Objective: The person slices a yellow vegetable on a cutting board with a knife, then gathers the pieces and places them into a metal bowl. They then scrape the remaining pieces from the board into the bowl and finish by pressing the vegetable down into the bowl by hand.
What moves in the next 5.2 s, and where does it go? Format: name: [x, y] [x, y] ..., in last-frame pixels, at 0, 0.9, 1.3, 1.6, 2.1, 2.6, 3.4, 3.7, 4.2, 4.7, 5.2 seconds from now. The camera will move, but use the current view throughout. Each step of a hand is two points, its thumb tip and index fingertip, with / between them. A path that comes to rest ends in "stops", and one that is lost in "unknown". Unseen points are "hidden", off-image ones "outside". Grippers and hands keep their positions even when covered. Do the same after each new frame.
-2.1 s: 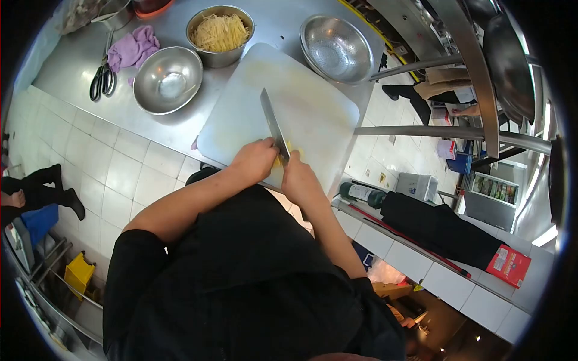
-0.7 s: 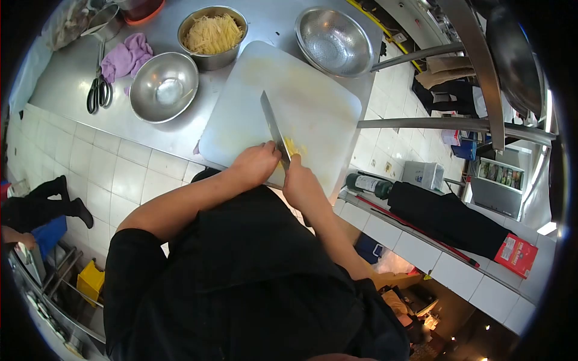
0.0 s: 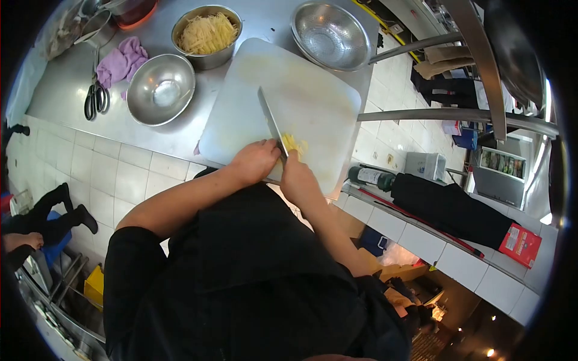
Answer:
sliced yellow vegetable: [291, 144] [291, 144] [291, 146] [292, 145] [291, 144] [291, 145] [290, 146] [290, 147] [290, 147] [291, 145] [279, 155]

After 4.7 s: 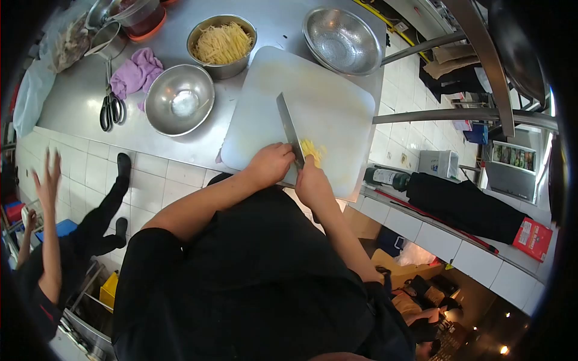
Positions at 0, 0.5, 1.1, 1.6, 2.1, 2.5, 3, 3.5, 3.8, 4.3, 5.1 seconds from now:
steel cleaver: [291, 133] [303, 131] [291, 127] [316, 125] [349, 133] [333, 113] stops
sliced yellow vegetable: [310, 151] [299, 161] [311, 152] [305, 157] stops
left hand: [286, 161]/[289, 158] [285, 156]/[288, 154] [288, 156]/[288, 155] [285, 154]/[290, 148] [293, 145]/[294, 140] [286, 142]/[281, 138] [278, 140]/[271, 133] [285, 125]/[282, 123] [310, 125]/[308, 123] [318, 126]/[317, 124] [384, 159]/[386, 157]
right hand: [305, 172]/[307, 165] [312, 163]/[319, 156] [299, 163]/[303, 159] [319, 156]/[326, 151] [351, 156]/[354, 147] [341, 147]/[343, 130] [324, 152]/[321, 148] [321, 152]/[319, 150] [322, 153]/[319, 152] [327, 150]/[323, 149] [396, 166]/[394, 160]

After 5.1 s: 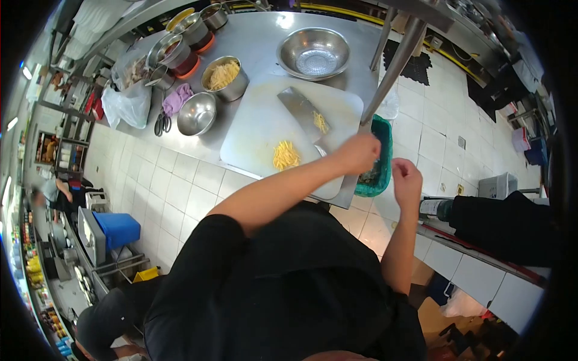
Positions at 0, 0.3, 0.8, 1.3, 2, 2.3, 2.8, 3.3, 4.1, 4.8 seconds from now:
steel cleaver: [305, 117] [305, 117] [304, 116] [319, 136] [321, 166] [309, 172] [258, 105] [226, 59] [209, 81] [206, 88]
sliced yellow vegetable: [285, 155] [285, 155] [286, 155] [286, 153] [290, 151] [294, 145] [240, 74] [216, 73] hidden hidden
left hand: [370, 154]/[374, 152] [371, 161]/[374, 159] [282, 158]/[275, 142] [271, 148]/[274, 139] [286, 157]/[277, 138] [301, 148]/[292, 130] [239, 76]/[235, 61] [193, 59]/[195, 59] [209, 54]/[210, 53] [224, 68]/[224, 66]
right hand: [394, 165]/[393, 159] [404, 175]/[406, 169] [322, 153]/[326, 141] [328, 170]/[333, 156] [334, 190]/[332, 185] [319, 193]/[317, 192] [264, 125]/[263, 121] [238, 81]/[239, 69] [228, 87]/[225, 81] [221, 90]/[220, 87]

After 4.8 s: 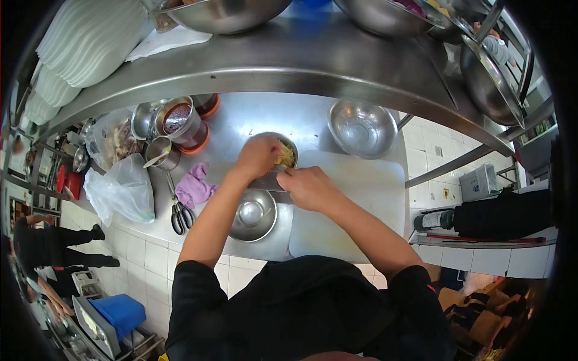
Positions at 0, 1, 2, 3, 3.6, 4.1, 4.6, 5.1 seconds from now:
steel cleaver: [265, 181] [280, 168] [296, 148] [386, 215] [375, 263] [355, 259] [317, 213] [348, 194]
left hand: [274, 151]/[274, 147] [244, 117]/[244, 111] [269, 137]/[268, 135] [314, 192]/[316, 187] [353, 238]/[353, 216] [362, 248]/[347, 220] [322, 183]/[294, 153] [280, 162]/[287, 148]
right hand: [292, 185]/[287, 181] [315, 191]/[314, 181] [312, 184]/[312, 169] [391, 239]/[392, 234] [377, 281]/[376, 279] [354, 273]/[354, 273] [320, 228]/[322, 222] [346, 216]/[348, 215]

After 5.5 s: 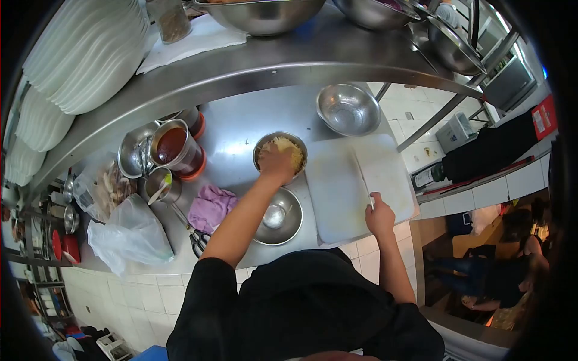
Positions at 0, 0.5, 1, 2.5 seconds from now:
steel cleaver: [363, 179] [350, 176] [355, 176] hidden
metal bowl of yellow shreds: [280, 156] [280, 156] [280, 156] outside
left hand: [284, 165]/[288, 148] [284, 163]/[287, 142] [281, 151]/[282, 145] outside
right hand: [370, 205]/[373, 194] [356, 201]/[362, 182] [307, 158]/[309, 159] outside

